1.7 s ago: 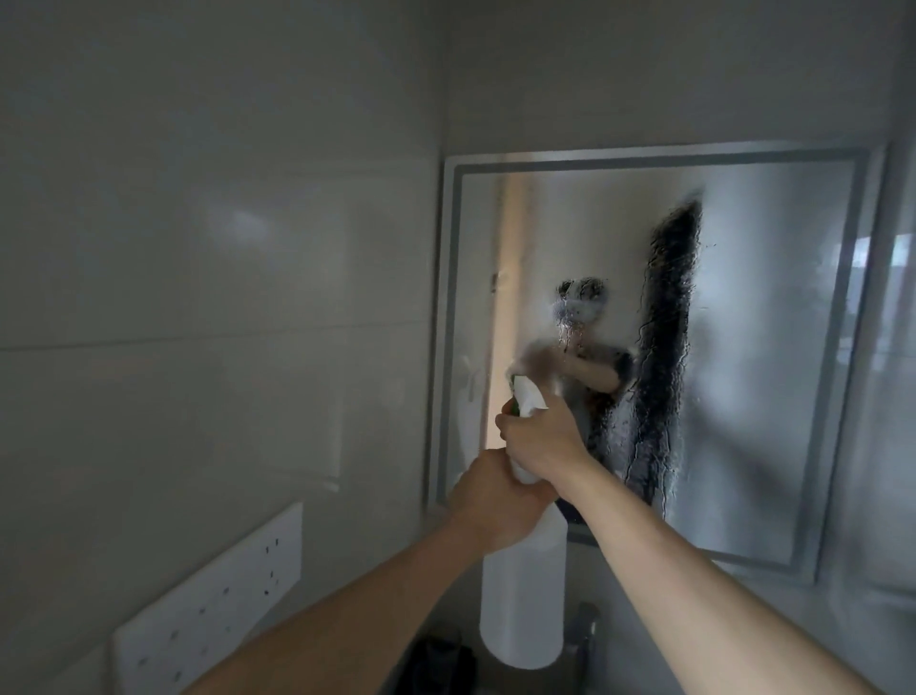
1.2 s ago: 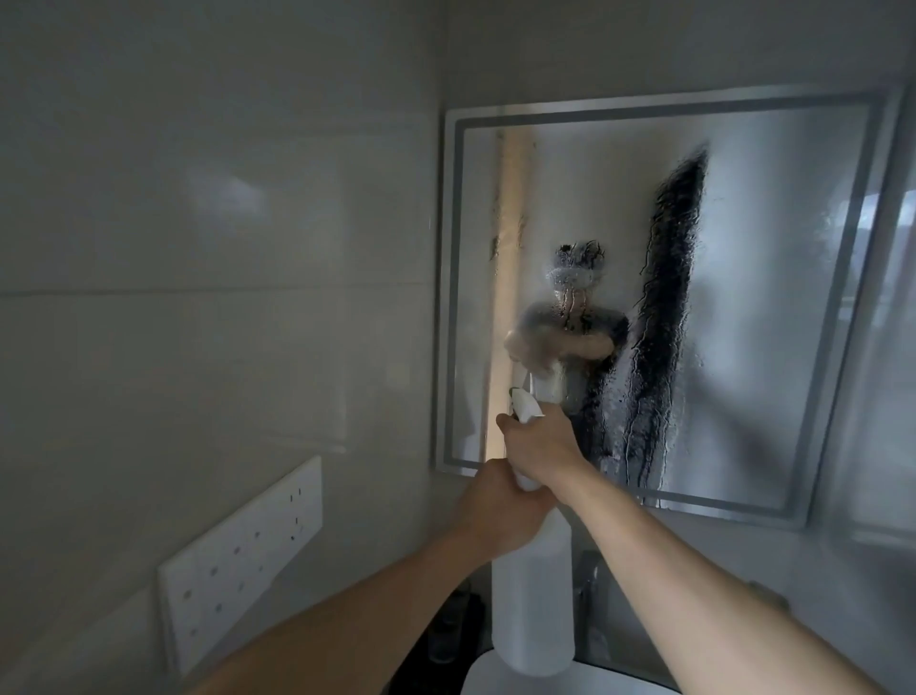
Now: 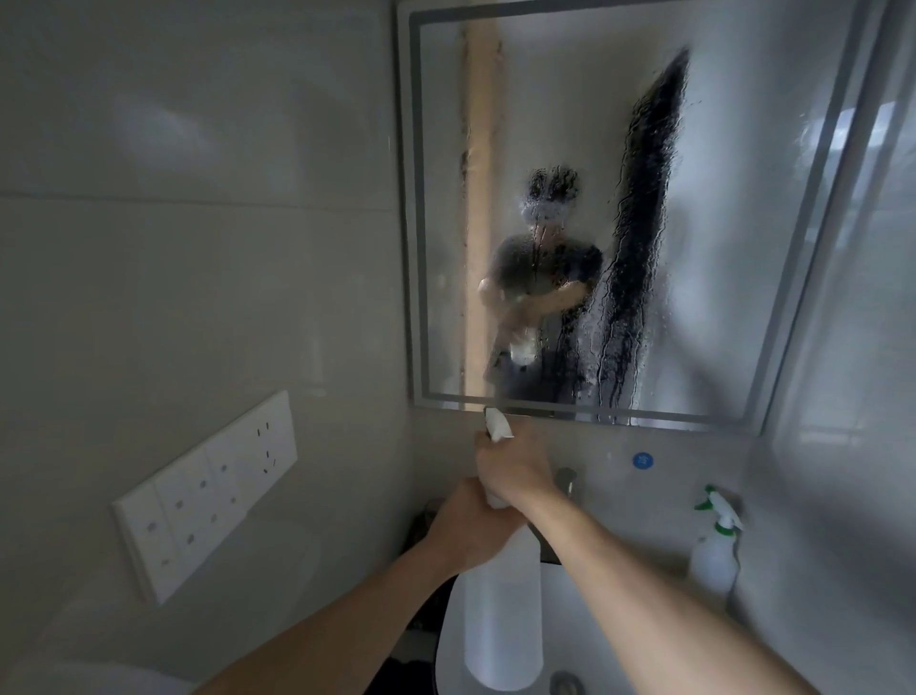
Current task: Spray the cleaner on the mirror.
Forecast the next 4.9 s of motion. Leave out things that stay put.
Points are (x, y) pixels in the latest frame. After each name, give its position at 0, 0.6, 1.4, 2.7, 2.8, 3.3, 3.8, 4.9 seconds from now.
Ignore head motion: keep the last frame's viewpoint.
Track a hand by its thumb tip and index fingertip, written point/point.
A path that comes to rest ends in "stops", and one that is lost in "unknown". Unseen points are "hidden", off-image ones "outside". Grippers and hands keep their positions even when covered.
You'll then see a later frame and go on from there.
large white spray bottle with green nozzle: (502, 576) (483, 613) (502, 635) (552, 512) (540, 491) (482, 339) (537, 299) (840, 511)
left hand: (524, 508)/(521, 516) (518, 561)/(507, 534) (532, 579)/(527, 560) (595, 463)/(581, 451) (577, 439)/(564, 429) (533, 282)/(517, 273) (592, 246)/(576, 224) outside/(881, 459)
right hand: (484, 433)/(481, 448) (469, 475)/(465, 487) (490, 494)/(483, 505) (536, 378)/(535, 398) (517, 359)/(517, 377) (473, 184)/(474, 212) (536, 130)/(546, 164) (859, 356)/(850, 379)

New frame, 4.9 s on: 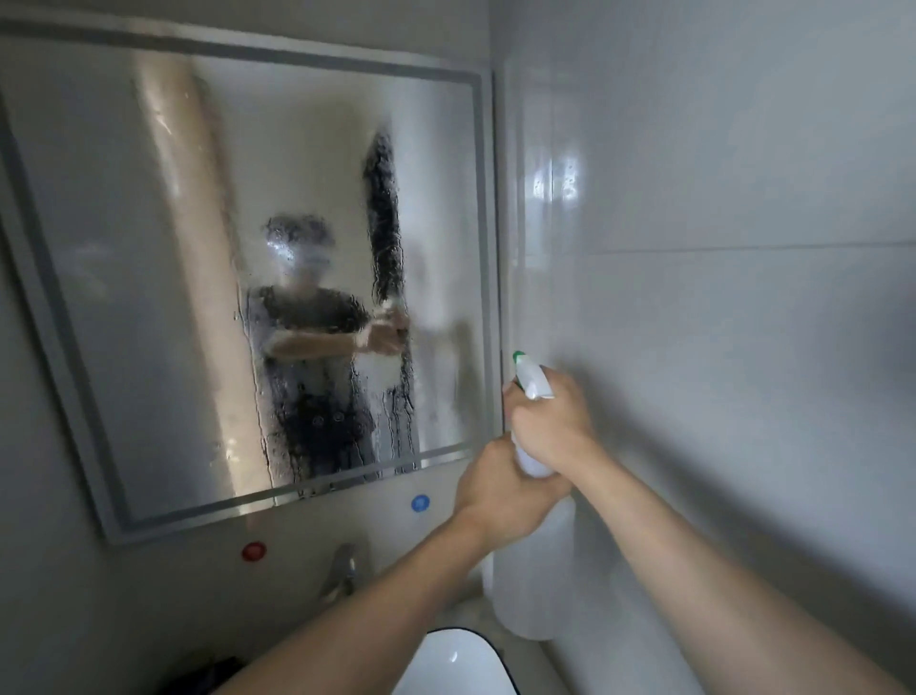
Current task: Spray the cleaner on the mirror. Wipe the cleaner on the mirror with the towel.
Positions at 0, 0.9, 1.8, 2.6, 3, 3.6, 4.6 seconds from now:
large white spray bottle with green nozzle: (535, 533) outside hidden hidden hidden hidden outside
left hand: (574, 477)/(555, 469) outside outside outside outside outside outside
right hand: (517, 390)/(519, 409) (567, 635)/(564, 622) (546, 687)/(550, 647) outside outside outside outside

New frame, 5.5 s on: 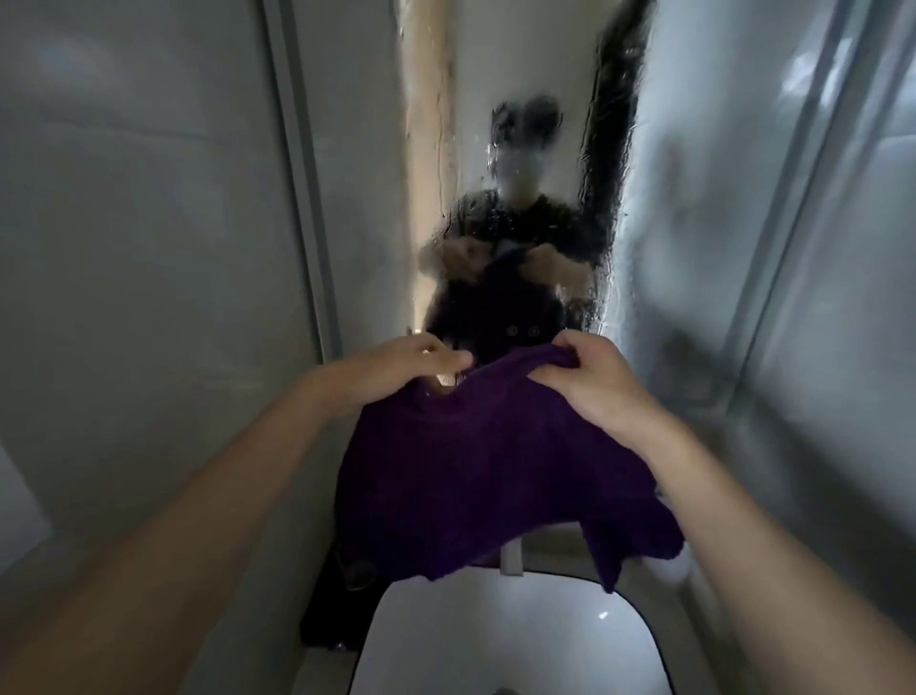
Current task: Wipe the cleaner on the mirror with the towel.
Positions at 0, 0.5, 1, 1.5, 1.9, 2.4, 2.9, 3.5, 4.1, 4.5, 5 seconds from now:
purple towel: (494, 461) (576, 485) (660, 447) (717, 350) (655, 300) (758, 235) (772, 143) (696, 163) (795, 111) (725, 95) (782, 102)
left hand: (470, 364)/(457, 375) (576, 351)/(581, 369) (694, 296)/(682, 308) (810, 138)/(802, 150) (786, 112)/(767, 131) outside (657, 25)/outside (649, 24)/outside stops
right hand: (524, 367)/(543, 370) (597, 374)/(602, 357) (744, 292)/(768, 278) (761, 219)/(805, 162) (709, 210)/(767, 130) (756, 98)/outside outside (681, 33)/outside outside outside outside

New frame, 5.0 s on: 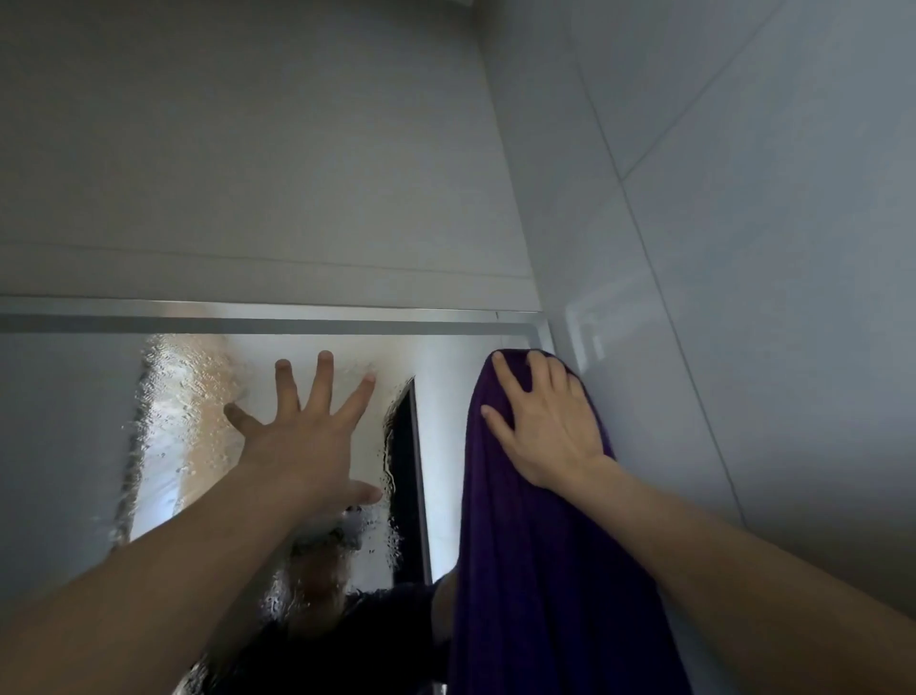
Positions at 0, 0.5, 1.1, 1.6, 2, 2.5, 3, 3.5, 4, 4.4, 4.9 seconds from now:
purple towel: (551, 545) (534, 514) (549, 580) (459, 517) (444, 608) (477, 511) (350, 627) (418, 522) (237, 685) (376, 547) (126, 631)
left hand: (391, 490)/(371, 365) (389, 490)/(370, 364) (391, 488)/(370, 365) (382, 489)/(348, 354) (313, 526)/(321, 358) (224, 526)/(198, 349) (218, 527)/(198, 355) (218, 532)/(200, 359) (29, 558)/(75, 338) outside/(17, 368) outside/(21, 369)
right hand: (489, 403)/(506, 350) (459, 338)/(483, 297) (512, 444)/(530, 384) (387, 365)/(404, 308) (374, 501)/(372, 426) (394, 349)/(417, 295) (281, 529)/(265, 445) (327, 353)/(351, 296) (150, 576)/(140, 480) (273, 408)/(270, 337) (25, 477)/(47, 378)

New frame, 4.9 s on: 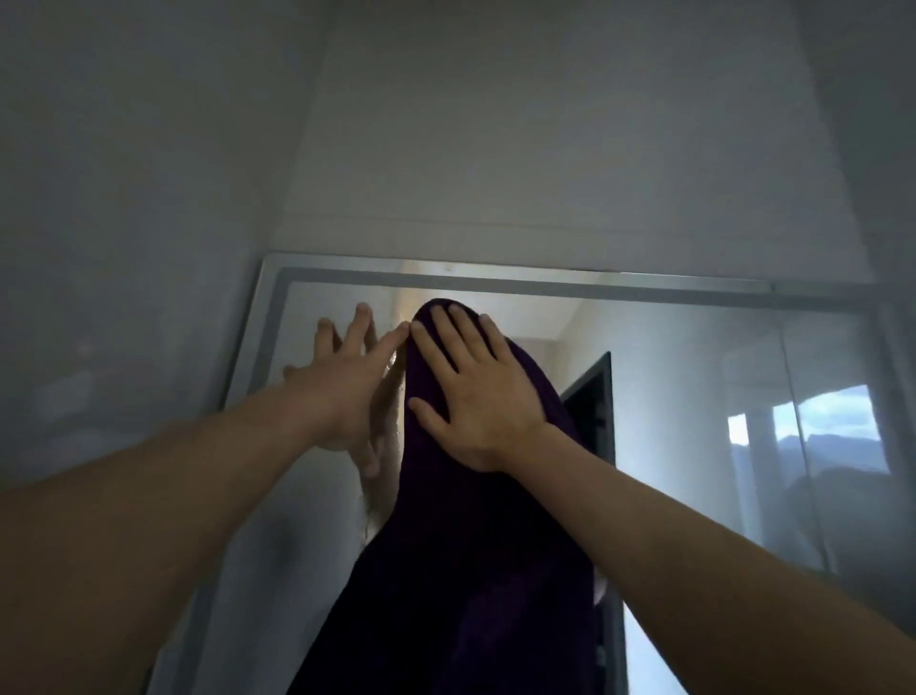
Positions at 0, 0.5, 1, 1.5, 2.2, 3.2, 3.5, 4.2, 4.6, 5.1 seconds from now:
purple towel: (479, 530) (574, 551) (434, 488) (428, 576) (376, 477) (282, 514) (277, 605) (380, 638) (512, 683) outside
left hand: (380, 479)/(404, 313) (378, 470)/(395, 324) (375, 453)/(384, 314) (298, 465)/(286, 315) (294, 452)/(287, 315) (242, 364)/(254, 274) (231, 385)/(282, 312) (279, 444)/(314, 338) (282, 445)/(313, 338) (572, 505)/(585, 410)
right hand: (413, 395)/(421, 322) (464, 454)/(443, 376) (392, 337)/(408, 276) (359, 524)/(345, 440) (320, 332)/(329, 267) (241, 341)/(251, 270) (188, 485)/(219, 387) (329, 478)/(376, 395) (455, 535)/(492, 435) (675, 498)/(760, 455)

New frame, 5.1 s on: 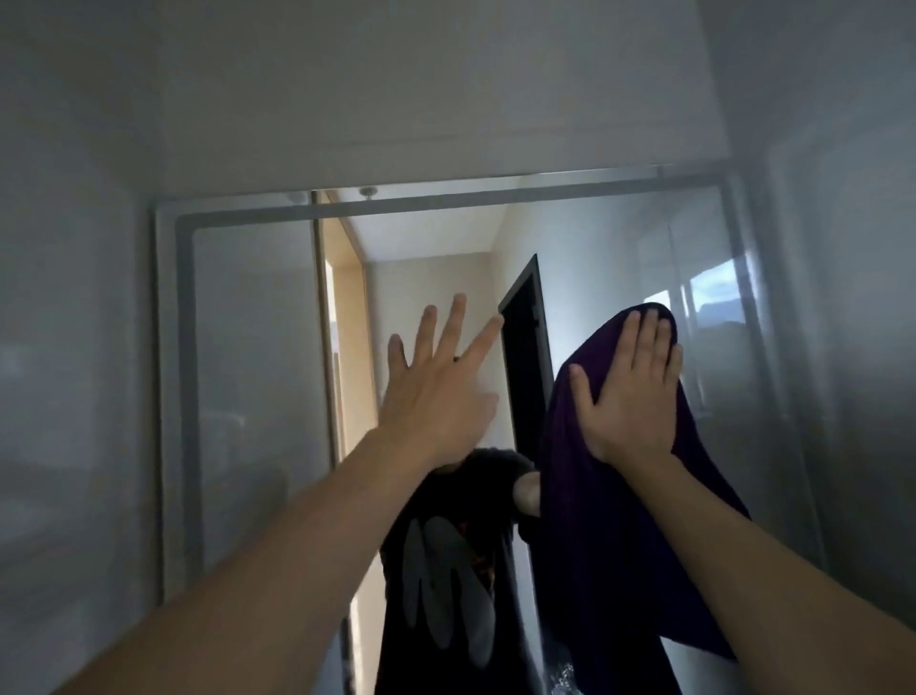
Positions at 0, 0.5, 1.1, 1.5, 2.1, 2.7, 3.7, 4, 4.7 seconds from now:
purple towel: (618, 509) (629, 537) (759, 546) (724, 529) (804, 631) (750, 675) (641, 578) (526, 690) (524, 626)
left hand: (496, 385)/(497, 306) (524, 395)/(527, 327) (589, 436)/(606, 363) (583, 438)/(601, 363) (581, 437)/(598, 364) (597, 524)/(595, 434) (438, 502)/(442, 421) (436, 499)/(439, 418) (305, 521)/(294, 411)
right hand: (579, 364)/(641, 318) (571, 398)/(620, 339) (693, 407)/(722, 341) (648, 399)/(694, 343) (727, 493)/(757, 424) (730, 515)/(787, 473) (563, 456)/(595, 387) (466, 583)/(449, 502) (444, 496)/(451, 418)

